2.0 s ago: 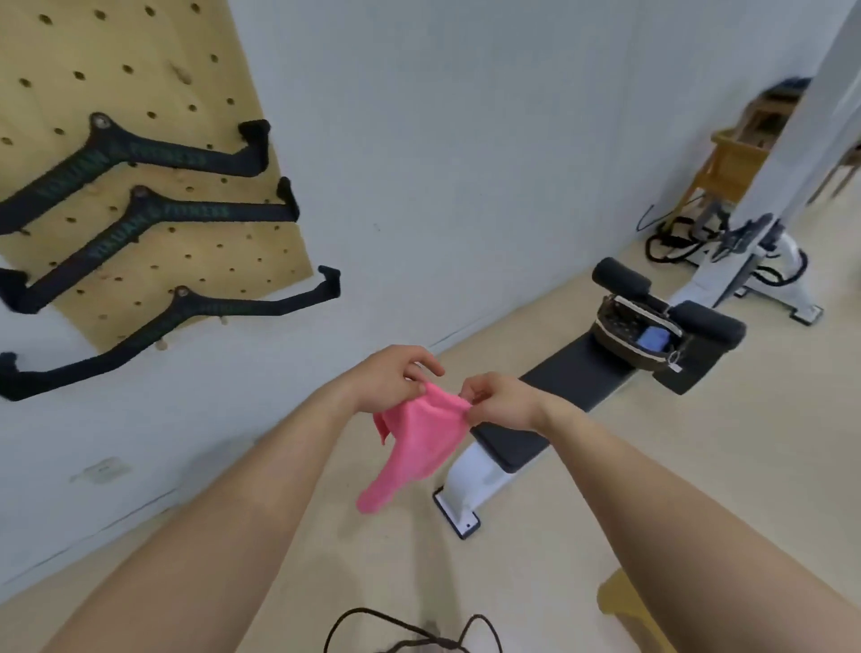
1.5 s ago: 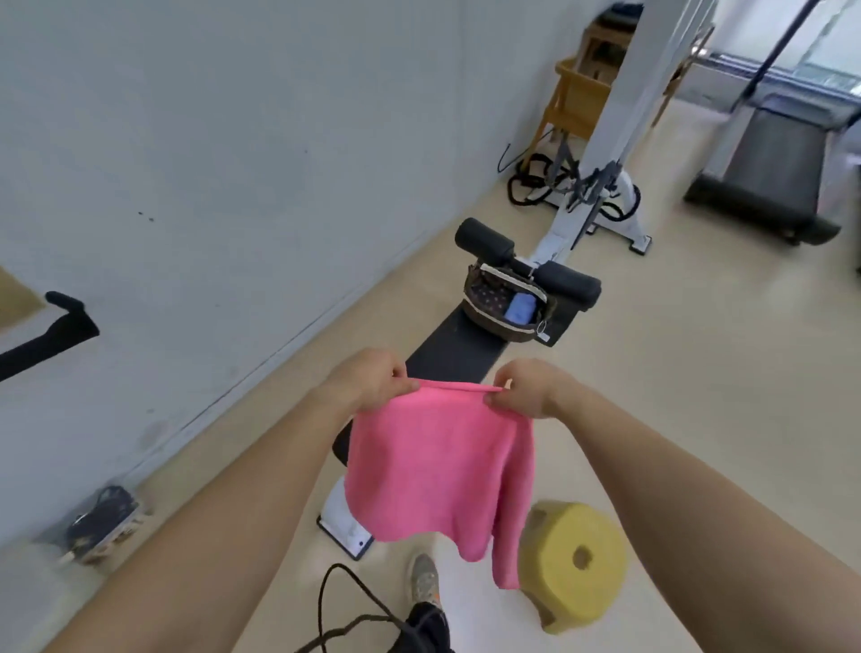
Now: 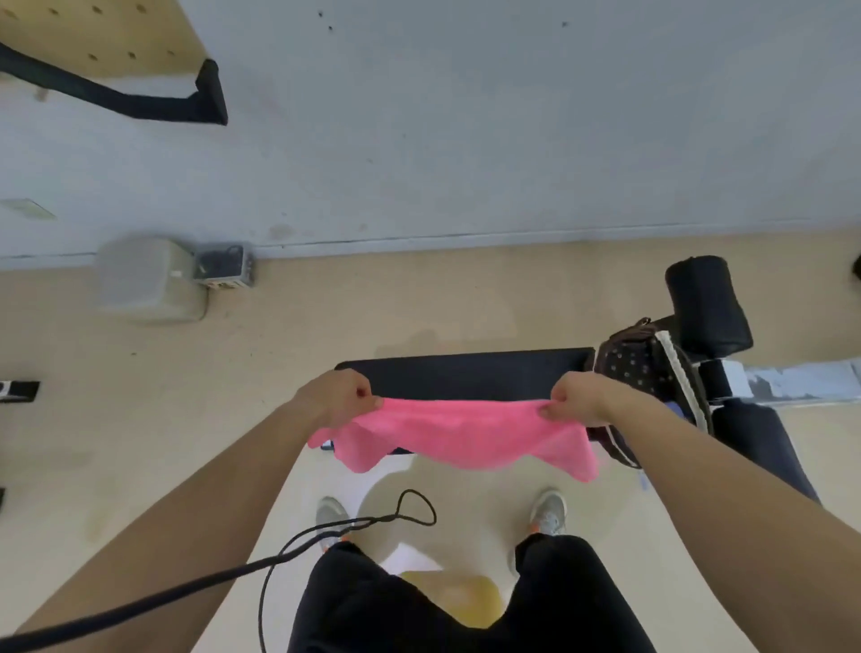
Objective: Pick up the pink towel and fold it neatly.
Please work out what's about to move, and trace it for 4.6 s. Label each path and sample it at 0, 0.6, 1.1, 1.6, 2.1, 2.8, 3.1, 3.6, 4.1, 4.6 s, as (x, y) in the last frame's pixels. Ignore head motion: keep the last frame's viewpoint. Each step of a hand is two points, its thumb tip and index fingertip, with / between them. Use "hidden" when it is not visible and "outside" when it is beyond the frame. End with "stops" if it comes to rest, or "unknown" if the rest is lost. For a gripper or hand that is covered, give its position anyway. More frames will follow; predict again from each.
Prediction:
pink towel: (457, 431) (458, 406) (456, 418) (474, 421) (454, 416) (451, 414) (450, 411) (442, 418) (437, 409) (445, 417)
left hand: (376, 398)/(358, 414) (402, 347)/(394, 352) (374, 412)/(374, 400) (374, 414)/(364, 420) (342, 418)/(335, 417) (350, 379)/(344, 384) (329, 384)/(336, 373) (419, 397)/(423, 389) (508, 388)/(498, 364) (521, 393)/(516, 378)
right hand: (547, 407)/(575, 414) (501, 343)/(505, 338) (480, 406)/(485, 383) (410, 430)/(406, 408) (377, 431)/(374, 399) (376, 437)/(371, 402) (371, 432)/(368, 400) (448, 408)/(453, 380) (539, 421)/(552, 395) (533, 422)/(543, 395)

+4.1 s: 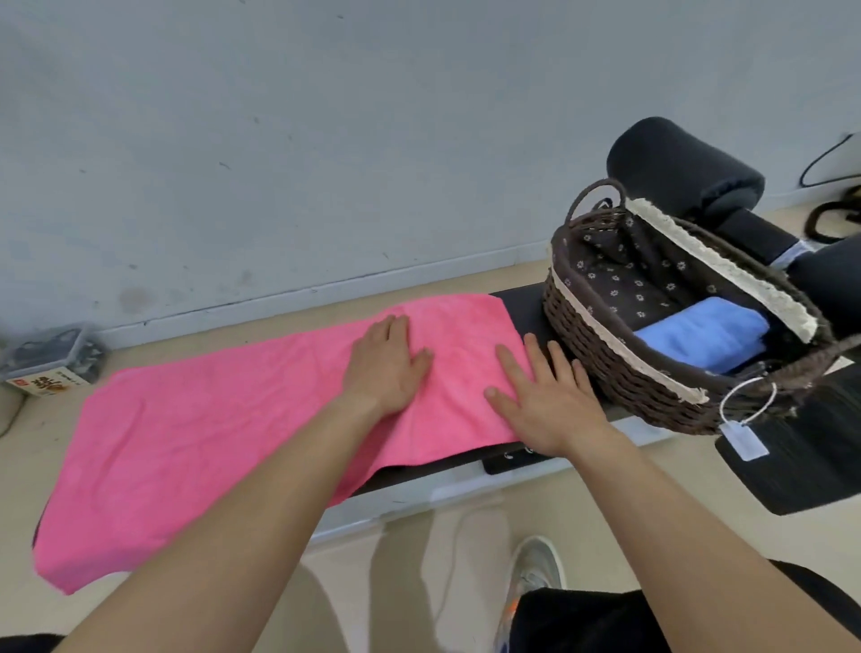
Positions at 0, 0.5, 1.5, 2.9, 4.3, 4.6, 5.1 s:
pink towel: (289, 411) (299, 414) (382, 426) (312, 376) (294, 432) (287, 430) (342, 411)
left hand: (425, 351)/(401, 320) (442, 340)/(433, 328) (483, 300)/(474, 297) (493, 315)/(490, 287) (55, 500)/(59, 517) (43, 494)/(62, 493) (132, 364)/(127, 389)
right hand: (490, 386)/(502, 341) (474, 381)/(486, 342) (467, 369)/(476, 347) (472, 367)/(492, 324) (60, 529)/(79, 524) (53, 524)/(92, 522) (94, 504)/(109, 515)

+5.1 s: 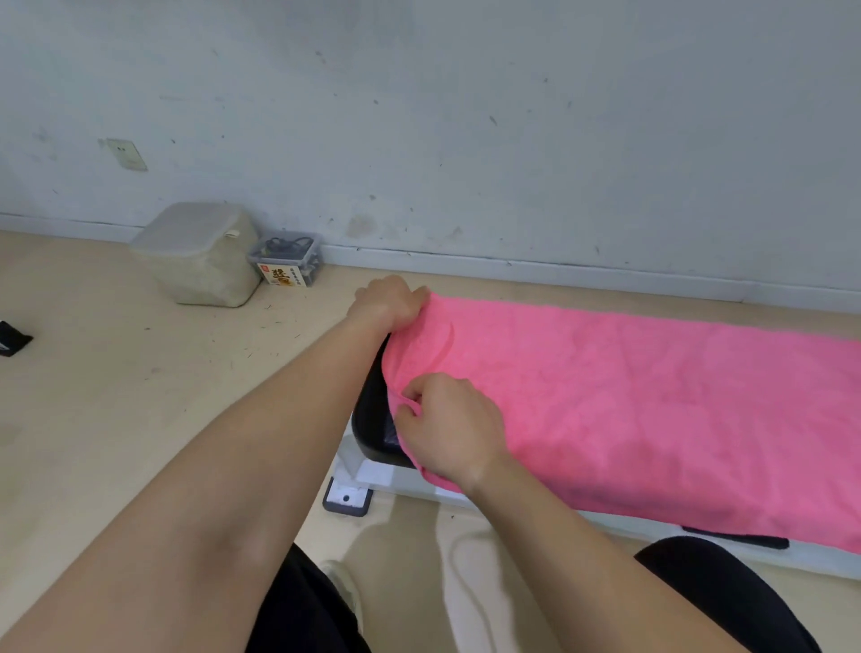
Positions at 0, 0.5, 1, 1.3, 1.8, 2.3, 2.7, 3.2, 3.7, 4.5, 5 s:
pink towel: (646, 411) (582, 404) (624, 443) (699, 432) (744, 449) (722, 452) (752, 468) (746, 462) (742, 465) (726, 456) (697, 441)
left hand: (425, 287)/(404, 308) (372, 249)/(369, 264) (530, 205)/(521, 228) (720, 207)/(696, 234) (832, 286)/(820, 309) (811, 327)/(766, 333) (780, 372)/(793, 364) (739, 349)/(751, 352) (749, 342)/(754, 345) (681, 420)/(674, 353) (586, 342)/(587, 327)
right hand: (416, 407)/(420, 421) (331, 398)/(334, 414) (628, 365)/(637, 395) (837, 435)/(848, 473) outside outside (829, 359)/(818, 330) (803, 334)/(808, 340) (775, 341)/(778, 346) (821, 323)/(808, 322) (848, 335)/(833, 333)

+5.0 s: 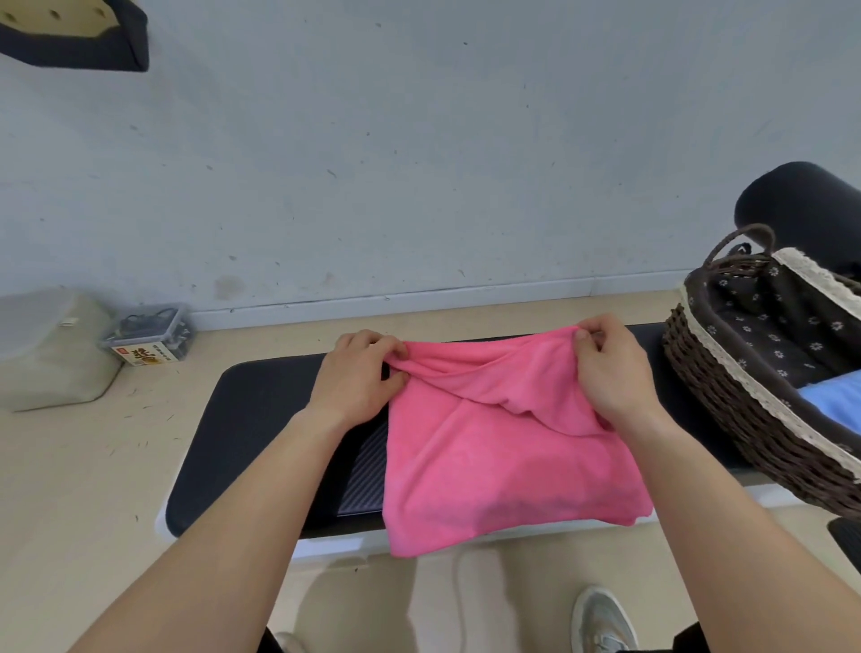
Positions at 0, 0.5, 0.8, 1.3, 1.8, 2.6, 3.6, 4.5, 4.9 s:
pink towel: (500, 444) (483, 438) (414, 452) (423, 460) (414, 380) (410, 426) (415, 429) (414, 423) (397, 428)
left hand: (404, 375)/(404, 360) (361, 360)/(338, 359) (262, 335)/(256, 317) (248, 318)/(254, 317) (299, 282)/(304, 278) (288, 465)/(306, 458) (348, 421)/(337, 432) (416, 425)/(400, 368) (324, 411)/(297, 372)
right hand: (583, 330)/(574, 330) (580, 325)/(572, 327) (550, 309)/(538, 312) (552, 285)/(547, 303) (519, 273)/(508, 276) (537, 441)/(528, 444) (503, 408)/(502, 411) (425, 398)/(438, 351) (423, 420)/(429, 372)

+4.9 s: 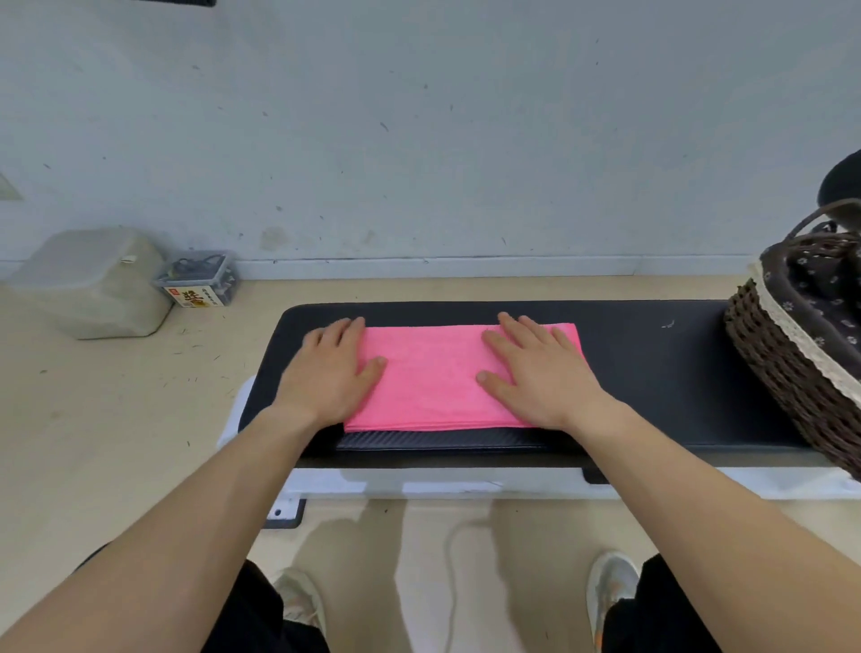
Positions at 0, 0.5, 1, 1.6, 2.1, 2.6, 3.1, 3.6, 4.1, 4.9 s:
pink towel: (451, 377) (446, 376) (443, 376) (497, 392) (490, 371) (466, 386) (463, 379) (461, 372) (463, 378) (464, 370)
left hand: (383, 354)/(356, 316) (375, 356)/(358, 350) (437, 293)/(430, 273) (527, 354)/(533, 341) (456, 341)/(458, 325) (446, 354)/(447, 335) (432, 340)/(420, 320) (460, 372)/(445, 328) (430, 367)/(392, 332) (427, 342)/(425, 334)
right hand: (479, 370)/(484, 326) (467, 413)/(456, 364) (446, 374)/(442, 350) (537, 400)/(537, 357) (543, 335)/(529, 306) (472, 371)/(480, 297) (488, 355)/(491, 332) (468, 368)/(470, 323) (478, 364)/(489, 302) (510, 345)/(507, 328)

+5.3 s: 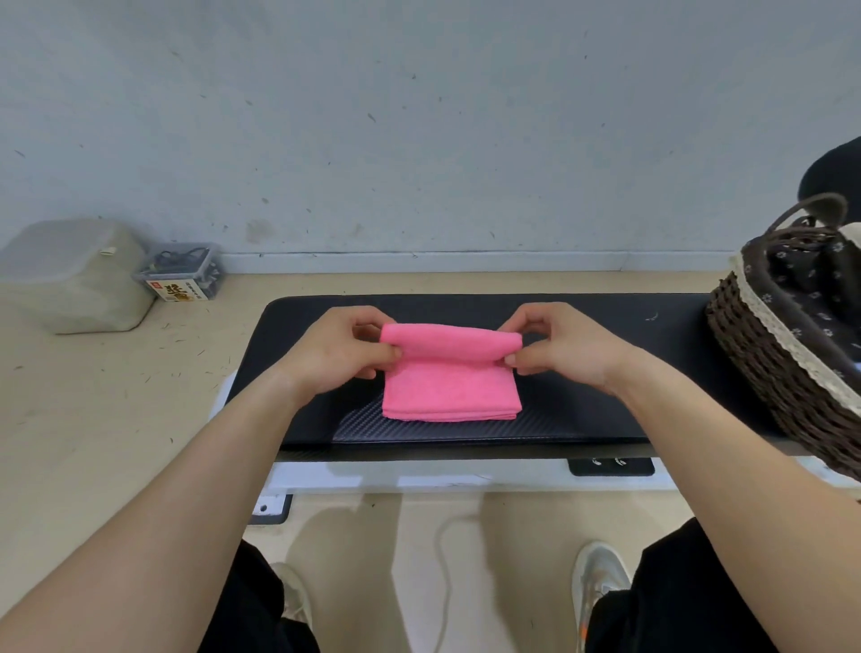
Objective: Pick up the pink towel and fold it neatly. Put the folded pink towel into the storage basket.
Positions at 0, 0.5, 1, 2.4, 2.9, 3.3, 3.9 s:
pink towel: (451, 372) (447, 392) (454, 396) (450, 396) (457, 408) (633, 378) outside
left hand: (399, 356)/(402, 341) (409, 394)/(393, 397) (439, 370)/(441, 359) (427, 352)/(426, 336) (449, 408)/(429, 381) (623, 360)/(597, 344) outside
right hand: (512, 363)/(505, 348) (503, 403)/(502, 400) (454, 392)/(493, 391) (459, 348)/(470, 324) (475, 398)/(488, 375) (667, 365)/(669, 340) outside

